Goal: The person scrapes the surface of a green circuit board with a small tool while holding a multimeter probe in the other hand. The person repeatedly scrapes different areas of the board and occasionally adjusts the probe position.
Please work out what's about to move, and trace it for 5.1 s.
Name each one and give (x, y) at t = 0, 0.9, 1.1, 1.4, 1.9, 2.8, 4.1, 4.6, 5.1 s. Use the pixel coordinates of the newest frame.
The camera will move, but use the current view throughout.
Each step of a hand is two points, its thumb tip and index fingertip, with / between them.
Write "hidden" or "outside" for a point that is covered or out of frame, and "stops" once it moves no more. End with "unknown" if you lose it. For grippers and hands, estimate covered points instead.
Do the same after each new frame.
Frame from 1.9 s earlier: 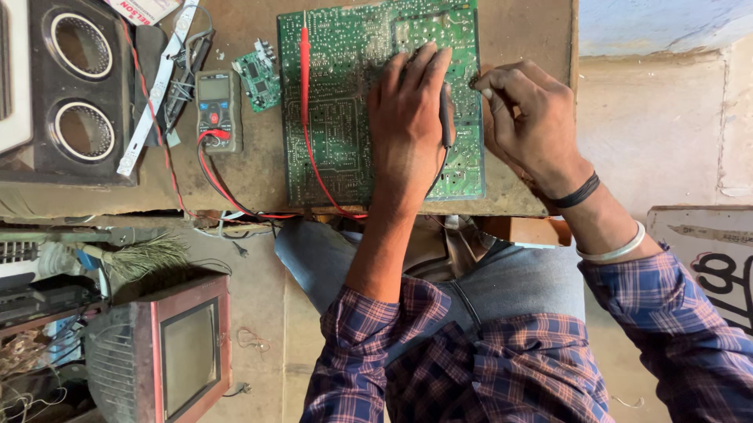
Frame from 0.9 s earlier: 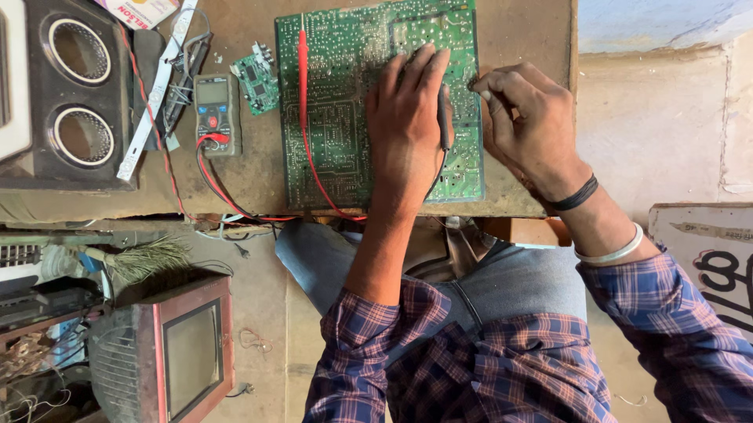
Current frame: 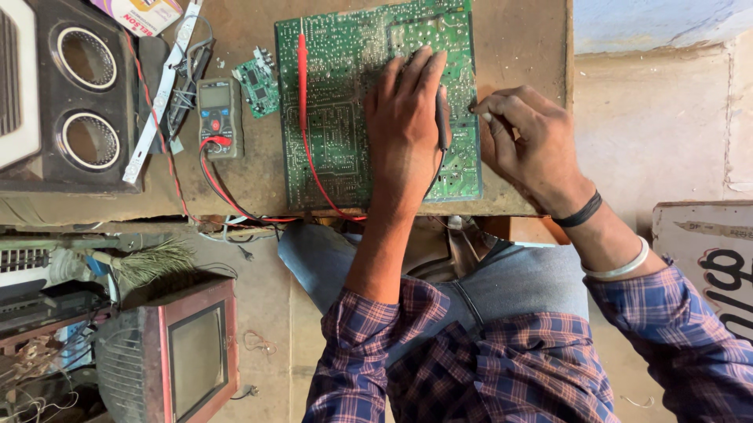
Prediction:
small metal scraping blade: (474, 107) (472, 103) (471, 91) (475, 128) (477, 86) (483, 109) (476, 106) stops
left hand: (440, 88)/(437, 50) (439, 89)/(436, 51) (439, 86)/(436, 50) (440, 88)/(437, 48) (439, 88)/(437, 50) (441, 86)/(439, 47) (439, 75)/(434, 35) stops
right hand: (494, 117)/(485, 109) (487, 108)/(478, 105) (485, 96)/(478, 92) (492, 137)/(486, 131) (488, 94)/(495, 94) (492, 114)/(493, 109) (490, 108)/(489, 110) (495, 112)/(494, 112) (486, 107)/(485, 111)

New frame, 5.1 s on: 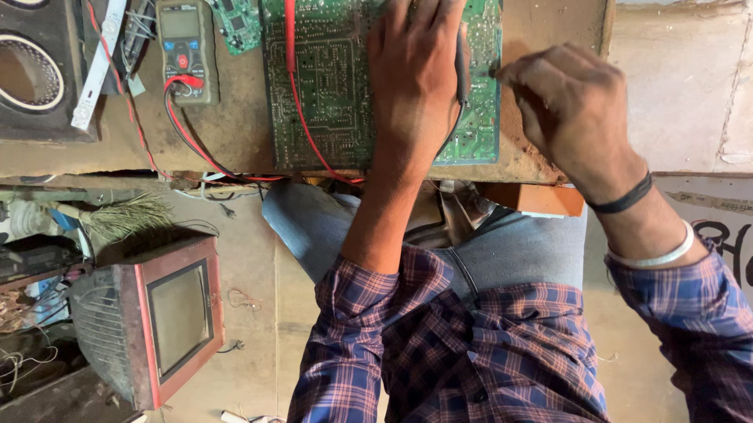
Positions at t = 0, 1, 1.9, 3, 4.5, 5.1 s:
small metal scraping blade: (494, 73) (485, 81) hidden (511, 39) hidden hidden
black multimeter probe: (464, 66) (458, 70) (459, 69) (465, 76) (462, 76) (442, 76)
left hand: (464, 27)/outside (459, 33)/outside (459, 33)/outside (473, 34)/outside (472, 36)/outside (463, 48)/outside
right hand: (511, 73)/(509, 77) (507, 85)/(503, 89) (522, 46)/(523, 48) (518, 24)/(525, 32) (512, 43)/(523, 32) (507, 62)/(513, 35)

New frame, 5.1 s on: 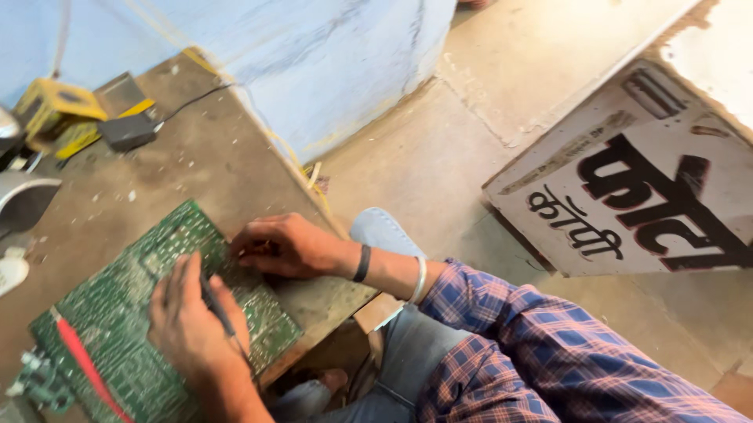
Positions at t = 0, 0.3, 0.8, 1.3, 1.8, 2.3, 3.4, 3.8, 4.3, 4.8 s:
small metal scraping blade: hidden hidden hidden hidden hidden hidden (268, 251) (269, 248) (255, 240) (236, 252)
left hand: (214, 281)/(196, 255) (214, 283)/(197, 261) (216, 281)/(199, 258) (216, 281)/(202, 258) (217, 277)/(203, 256) (222, 277)/(202, 251) (209, 279)/(186, 260) stops
right hand: (247, 266)/(235, 252) (252, 258)/(238, 249) (253, 264)/(240, 255) (256, 267)/(242, 257) (258, 270)/(245, 261) (256, 265)/(245, 259) (253, 268)/(251, 260) (253, 260)/(248, 256) (245, 244)/(243, 244) (244, 245)/(249, 247)

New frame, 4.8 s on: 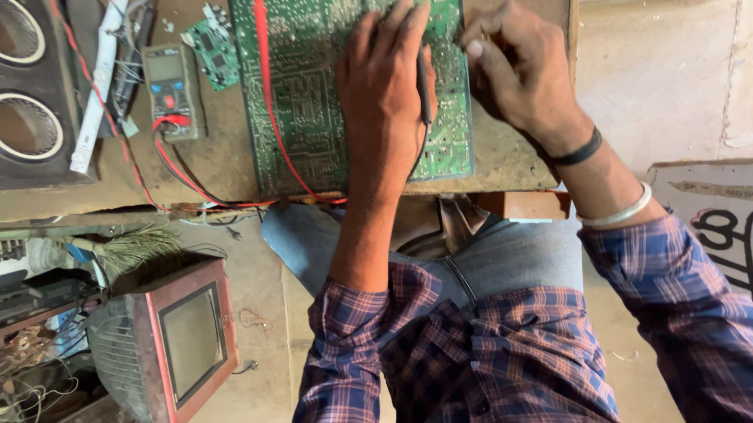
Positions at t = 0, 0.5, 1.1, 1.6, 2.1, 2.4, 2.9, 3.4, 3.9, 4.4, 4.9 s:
small metal scraping blade: (461, 41) (461, 44) (482, 45) (461, 41) (461, 42) (461, 39) (457, 34) (450, 32) (450, 32) (450, 30) (452, 36)
right hand: (475, 38)/(477, 46) (476, 44)/(475, 47) (473, 46)/(476, 47) (475, 47)/(472, 43) (474, 48)/(474, 45) (482, 44)/(476, 43) (480, 40)/(473, 37) (478, 41)/(467, 36) (476, 39)/(463, 38) (472, 38)/(462, 35) (473, 44)/(464, 41)

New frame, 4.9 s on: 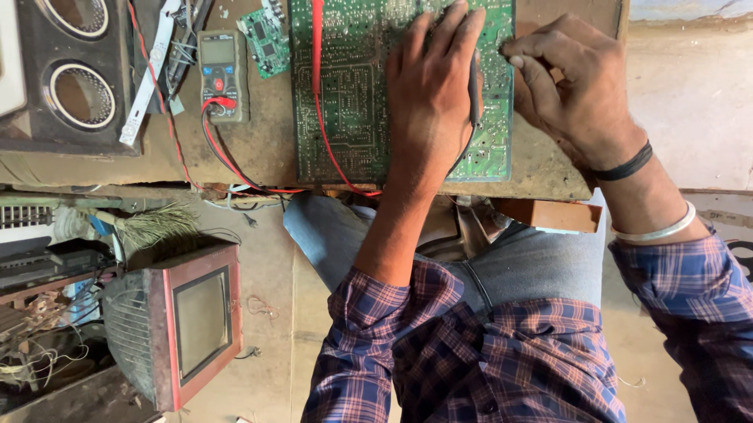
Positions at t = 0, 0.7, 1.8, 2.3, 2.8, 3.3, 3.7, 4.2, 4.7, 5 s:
small metal scraping blade: (505, 49) (506, 62) (508, 54) (508, 47) (510, 52) (512, 56) (511, 59) (509, 62) (509, 61) (523, 66)
left hand: (473, 71)/(473, 11) (471, 71)/(476, 10) (475, 63)/(477, 10) (478, 56)/(480, 10) stops
right hand: (524, 59)/(516, 56) (530, 72)/(517, 67) (532, 63)/(522, 63) (526, 59)/(519, 50) (549, 54)/(552, 58) (539, 66)/(530, 62) (544, 54)/(541, 35) (530, 70)/(521, 68) (531, 71)/(520, 61) (539, 65)/(542, 60)

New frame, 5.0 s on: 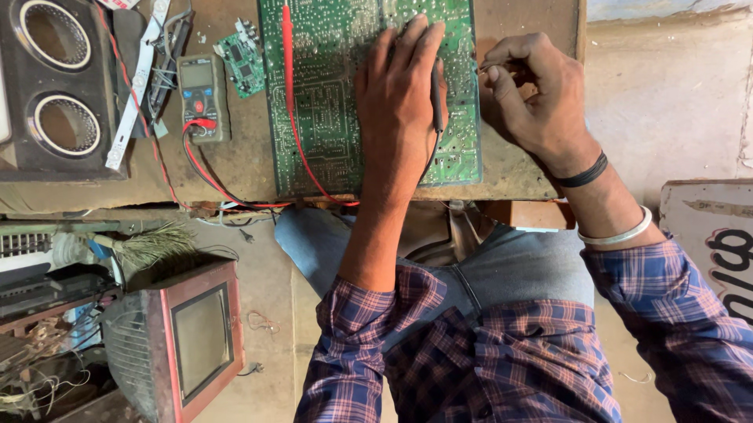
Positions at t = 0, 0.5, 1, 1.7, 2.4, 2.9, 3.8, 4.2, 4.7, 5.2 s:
small metal scraping blade: (482, 69) (477, 62) (495, 68) (484, 63) (477, 71) (475, 70) (473, 75) (489, 90) (470, 69) (470, 68)
right hand: (497, 68)/(499, 62) (490, 81)/(481, 74) (487, 79)/(489, 56) (489, 71)/(491, 67) (493, 75)/(493, 74) (484, 76)/(485, 76) (481, 81)/(480, 76) (497, 79)/(495, 82) (486, 76)/(481, 76) (480, 74)/(480, 72)

